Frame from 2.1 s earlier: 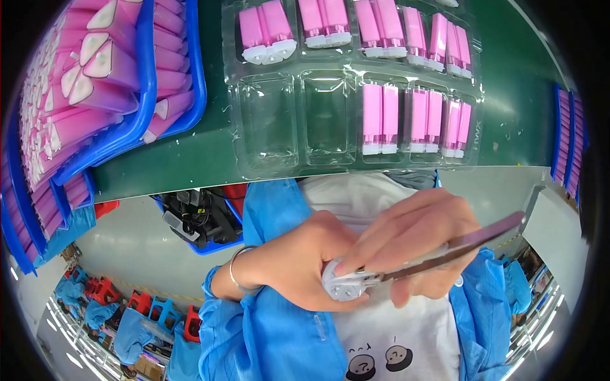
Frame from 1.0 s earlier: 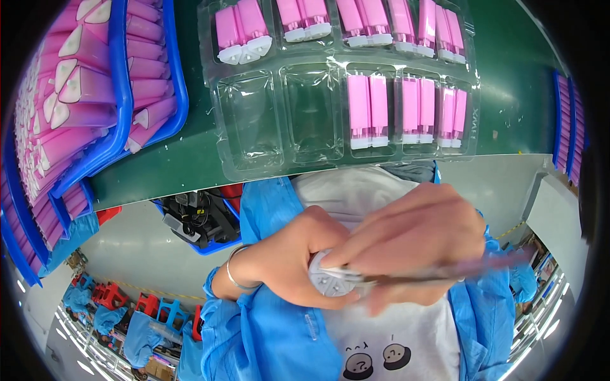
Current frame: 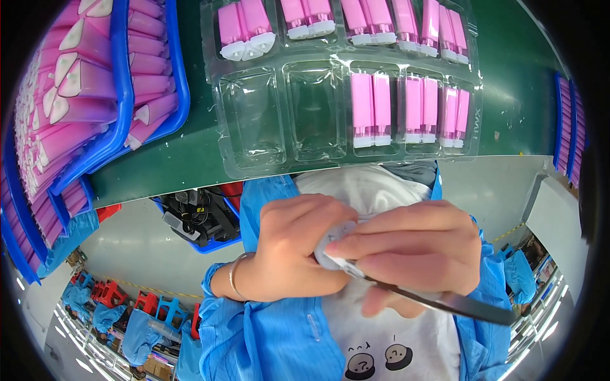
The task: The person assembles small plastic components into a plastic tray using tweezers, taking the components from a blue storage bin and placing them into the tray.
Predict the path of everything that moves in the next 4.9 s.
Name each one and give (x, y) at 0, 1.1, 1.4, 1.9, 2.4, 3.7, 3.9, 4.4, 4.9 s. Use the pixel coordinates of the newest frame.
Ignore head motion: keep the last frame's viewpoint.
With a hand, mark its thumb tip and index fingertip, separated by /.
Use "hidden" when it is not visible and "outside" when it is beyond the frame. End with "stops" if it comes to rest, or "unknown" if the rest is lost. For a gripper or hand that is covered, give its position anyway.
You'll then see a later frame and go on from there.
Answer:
metal tweezers: (424, 296) (452, 276) (439, 252) (448, 281) (449, 274) (466, 262) (500, 222) (354, 237) (358, 291)
bundle of pink components with white caps: (335, 247) (341, 275) (348, 291) (354, 290) (341, 278) (338, 273) (334, 265) (343, 231) (324, 270)
left hand: (346, 252)/(351, 224) (349, 305)/(369, 277) (335, 331)/(355, 308) (338, 333)/(359, 313) (337, 323)/(357, 298) (341, 315)/(354, 292) (350, 313)/(356, 291) (351, 250)/(345, 211) (313, 324)/(344, 298)
right hand: (341, 300)/(367, 252) (381, 321)/(380, 269) (380, 300)/(377, 281) (379, 312)/(368, 281) (400, 336)/(385, 284) (401, 334)/(391, 291) (468, 292)/(456, 223) (343, 260)/(351, 206) (352, 269)/(324, 263)

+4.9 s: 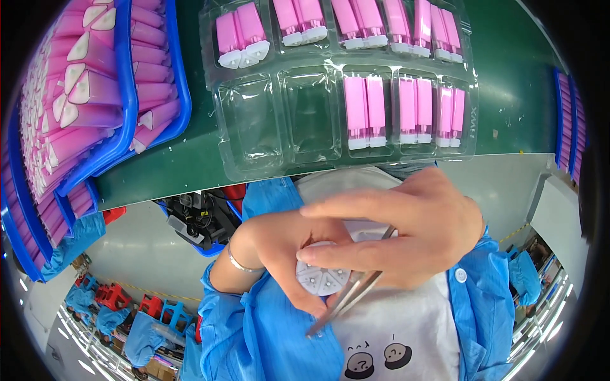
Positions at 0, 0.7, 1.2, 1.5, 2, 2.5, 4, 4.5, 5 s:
metal tweezers: (355, 289) (461, 185) (453, 265) (452, 267) (440, 251) (442, 270) (432, 271) (435, 253) (436, 269)
bundle of pink components with white caps: (322, 270) (338, 253) (327, 259) (328, 257) (337, 271) (345, 270) (335, 238) (329, 247) (337, 248)
left hand: (311, 322)/(341, 297) (370, 294)/(370, 256) (359, 282)/(355, 254) (358, 263)/(354, 245) (358, 272)/(355, 256) (363, 279)/(366, 260) (344, 246)/(338, 209) (354, 255)/(351, 224) (356, 259)/(354, 227)
right hand: (349, 268)/(320, 261) (467, 228)/(387, 172) (388, 314)/(377, 264) (392, 304)/(391, 253) (386, 309)/(372, 253) (376, 306)/(376, 256) (355, 306)/(363, 251) (378, 299)/(367, 252) (366, 299)/(373, 255)

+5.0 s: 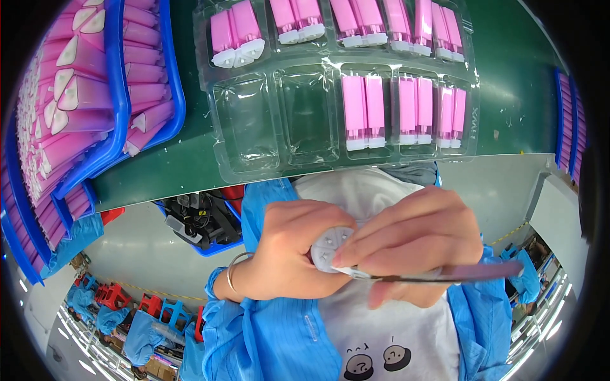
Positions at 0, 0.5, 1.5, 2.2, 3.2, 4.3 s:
metal tweezers: (434, 275) (439, 258) (437, 249) (438, 257) (438, 262) (472, 249)
bundle of pink components with white caps: (334, 251) (345, 285) (347, 286) (348, 284) (344, 273) (333, 260)
left hand: (353, 261)/(352, 230) (356, 308)/(360, 289) (340, 323)/(358, 301) (344, 320)/(358, 299) (343, 317)/(358, 293) (347, 304)/(358, 278)
right hand: (362, 304)/(369, 261) (380, 318)/(367, 269) (379, 323)/(367, 282) (381, 322)/(372, 276) (379, 316)/(377, 279) (403, 324)/(396, 267)

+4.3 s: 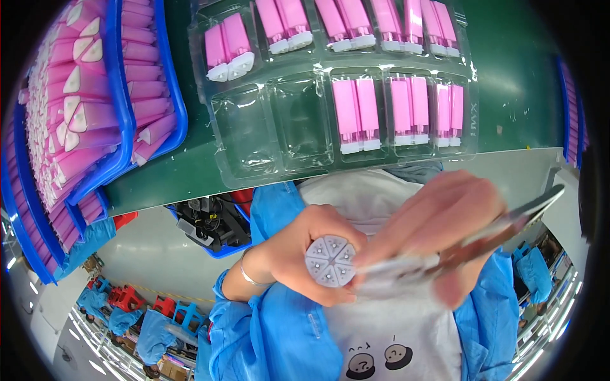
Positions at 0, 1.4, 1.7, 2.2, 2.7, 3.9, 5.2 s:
metal tweezers: (462, 251) (414, 291) (422, 288) (414, 278) (444, 254) (409, 244) (363, 207)
bundle of pink components with white caps: (331, 261) (328, 252) (322, 250) (325, 254) (318, 249) (335, 282) (316, 149)
left hand: (344, 304)/(355, 279) (348, 245)/(342, 225) (357, 251)/(345, 228) (355, 254)/(342, 226) (352, 276)/(346, 246) (348, 324)/(350, 305) (287, 227)/(204, 166)
right hand: (391, 325)/(381, 269) (342, 315)/(364, 244) (363, 330)/(372, 259) (347, 325)/(354, 261) (413, 319)/(392, 244) (379, 307)/(356, 267) (351, 190)/(346, 166)

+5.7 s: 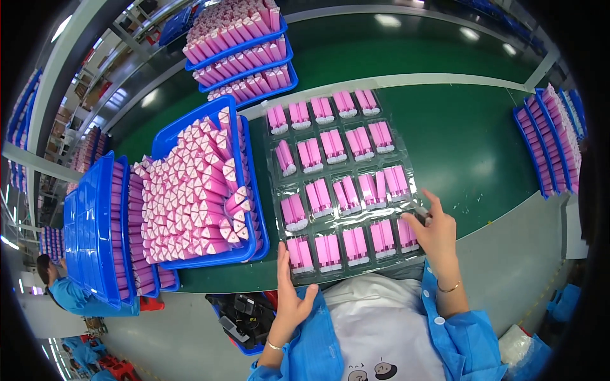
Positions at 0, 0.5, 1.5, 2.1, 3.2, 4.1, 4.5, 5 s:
metal tweezers: (420, 211) (475, 179) hidden hidden hidden (406, 259) (446, 174) (438, 176)
clear tray of pink components: (339, 173) (410, 157) (358, 161) stops
left hand: (316, 282)/(286, 250) (397, 277)/(381, 226) outside unknown
right hand: (409, 215)/(424, 197) (471, 181)/(476, 181) unknown

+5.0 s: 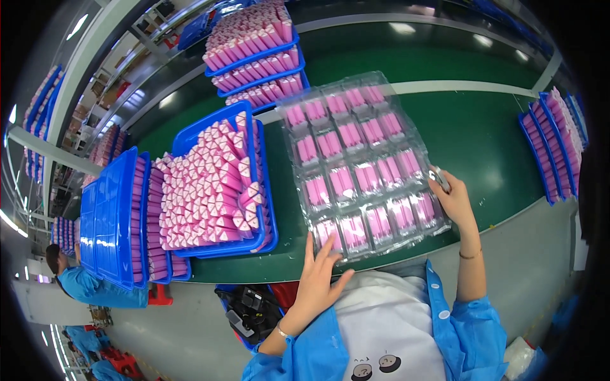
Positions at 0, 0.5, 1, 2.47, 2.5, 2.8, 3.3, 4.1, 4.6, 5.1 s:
metal tweezers: (440, 180) (464, 187) (460, 196) (389, 305) (388, 304) (382, 313) (390, 309) (397, 290) (408, 287) (392, 290)
empty clear plastic tray: (360, 160) (366, 204) stops
bundle of pink components with white caps: hidden hidden (208, 135) (346, 296) (349, 295) (354, 299) (349, 306) (353, 315) (349, 315) (358, 312)
left hand: (348, 273)/(339, 257) (212, 131)/(207, 113) (207, 138)/(215, 132) (338, 309)/(344, 282) (338, 309)/(344, 280) (344, 317)/(353, 285) (349, 339)/(369, 316) (366, 336)/(369, 313) (368, 325)/(363, 311) (367, 317)/(368, 302)
right hand: (432, 183)/(432, 170) (455, 184)/(446, 178) (451, 190)/(443, 188) (360, 315)/(359, 291) (359, 314)/(359, 290) (360, 314)/(357, 289) (369, 315)/(360, 295) (374, 314)/(371, 290) (386, 312)/(387, 291) (365, 314)/(370, 286)

